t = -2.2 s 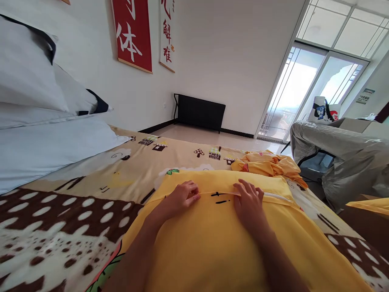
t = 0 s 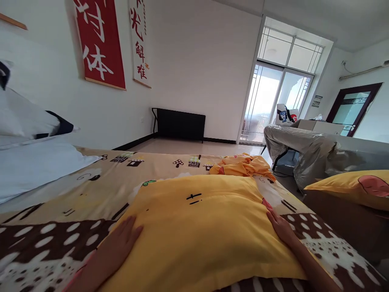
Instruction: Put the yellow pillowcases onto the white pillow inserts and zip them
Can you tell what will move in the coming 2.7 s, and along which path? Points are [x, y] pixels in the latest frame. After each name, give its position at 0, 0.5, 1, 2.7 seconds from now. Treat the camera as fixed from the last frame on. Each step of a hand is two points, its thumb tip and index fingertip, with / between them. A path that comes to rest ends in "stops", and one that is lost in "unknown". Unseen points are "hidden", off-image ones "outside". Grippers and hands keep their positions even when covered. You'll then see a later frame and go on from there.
pillow in yellow pillowcase: [202, 225] [203, 218] [200, 227] [201, 240]
left hand: [139, 230]/[139, 220] [140, 211]/[136, 220] [134, 209]/[133, 209] unknown

